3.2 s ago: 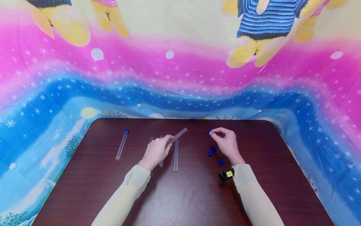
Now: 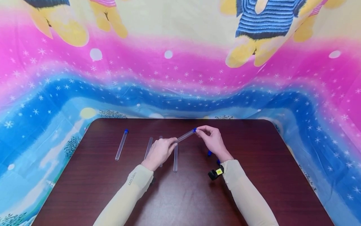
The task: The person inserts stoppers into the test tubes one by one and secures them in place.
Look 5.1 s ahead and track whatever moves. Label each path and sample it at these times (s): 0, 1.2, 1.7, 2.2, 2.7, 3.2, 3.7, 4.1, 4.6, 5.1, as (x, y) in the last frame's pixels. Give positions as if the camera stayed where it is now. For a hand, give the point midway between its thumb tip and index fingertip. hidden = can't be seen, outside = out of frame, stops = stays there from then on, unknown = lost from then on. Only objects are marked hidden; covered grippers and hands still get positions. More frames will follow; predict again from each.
clear test tube: (180, 139) (181, 137) (181, 137) (182, 137) (181, 136) (180, 136) (176, 135) (173, 135) (164, 135) (159, 134)
blue stopper: (195, 130) (195, 128) (196, 128) (196, 129) (195, 127) (194, 126) (190, 126) (186, 125) (176, 123) (171, 122)
left hand: (179, 142) (179, 141) (180, 141) (180, 141) (181, 140) (180, 140) (176, 139) (173, 138) (164, 138) (160, 138)
right hand: (198, 130) (198, 129) (198, 129) (198, 130) (198, 128) (200, 126) (203, 126) (207, 126) (210, 128) (212, 129)

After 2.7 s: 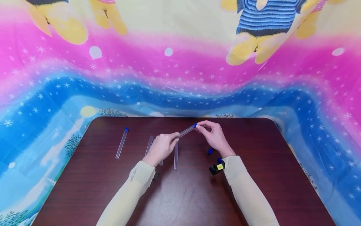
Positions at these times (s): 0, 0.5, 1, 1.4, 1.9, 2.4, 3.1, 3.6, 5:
clear test tube: (181, 135) (180, 135) (177, 134) (173, 133) (164, 133) (160, 133) (154, 132) (149, 132) (136, 138)
blue stopper: (195, 126) (195, 125) (191, 124) (187, 123) (177, 122) (171, 121) (164, 119) (157, 118) (141, 124)
left hand: (181, 138) (180, 138) (176, 138) (173, 137) (164, 137) (160, 137) (155, 136) (150, 136) (137, 142)
right hand: (198, 127) (200, 125) (204, 125) (207, 125) (210, 126) (212, 127) (215, 129) (216, 130) (218, 133)

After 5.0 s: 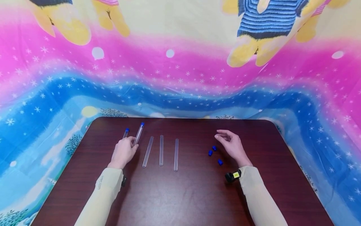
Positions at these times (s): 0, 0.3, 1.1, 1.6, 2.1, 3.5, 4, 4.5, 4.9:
blue stopper: (142, 124) (141, 126) (139, 129) (139, 132) stops
left hand: (138, 142) (137, 144) (135, 146) (135, 146) (135, 145) (147, 143) (150, 146) (152, 148) (151, 149)
right hand: (218, 134) (219, 135) (216, 142) (216, 145) (215, 147) (216, 148) (216, 148) (217, 148) (217, 146)

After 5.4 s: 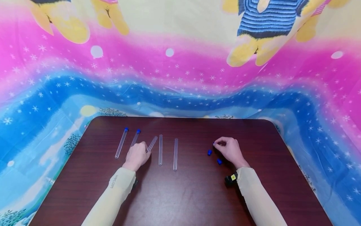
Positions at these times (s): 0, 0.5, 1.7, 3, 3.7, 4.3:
clear test tube: (148, 151) (149, 144) (152, 136) (159, 136) (164, 134) (168, 135)
blue stopper: (214, 144) (214, 144) (214, 143) (213, 140) (210, 136) (208, 131)
left hand: (149, 152) (149, 146) (154, 136) (161, 137) (166, 135) (169, 136)
right hand: (216, 145) (216, 144) (216, 143) (215, 140) (212, 136) (211, 132)

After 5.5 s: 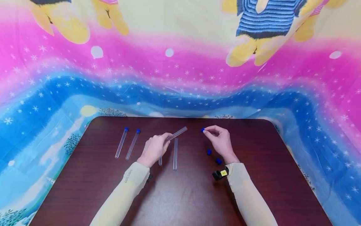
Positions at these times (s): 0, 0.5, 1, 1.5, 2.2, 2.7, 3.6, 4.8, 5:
clear test tube: (171, 137) (173, 138) (174, 138) (175, 138) (177, 138) stops
blue stopper: (203, 130) (200, 130) (199, 129) (196, 129) stops
right hand: (206, 131) (203, 130) (201, 130) (199, 130) stops

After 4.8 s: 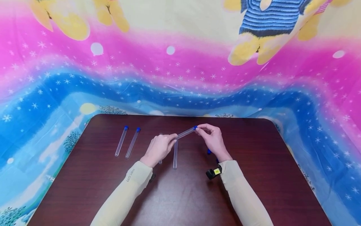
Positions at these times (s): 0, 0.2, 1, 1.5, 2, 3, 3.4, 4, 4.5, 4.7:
clear test tube: (179, 136) (179, 136) (179, 137) (180, 137) (178, 138) (172, 135) (169, 134) (164, 133) (159, 134) (156, 133)
blue stopper: (195, 127) (195, 128) (195, 128) (194, 128) (192, 130) (186, 125) (182, 124) (176, 122) (171, 121) (168, 120)
left hand: (178, 139) (178, 139) (178, 140) (179, 139) (177, 141) (172, 138) (169, 137) (164, 137) (160, 137) (157, 136)
right hand: (198, 128) (198, 128) (196, 129) (196, 129) (195, 132) (203, 130) (206, 130) (210, 132) stops

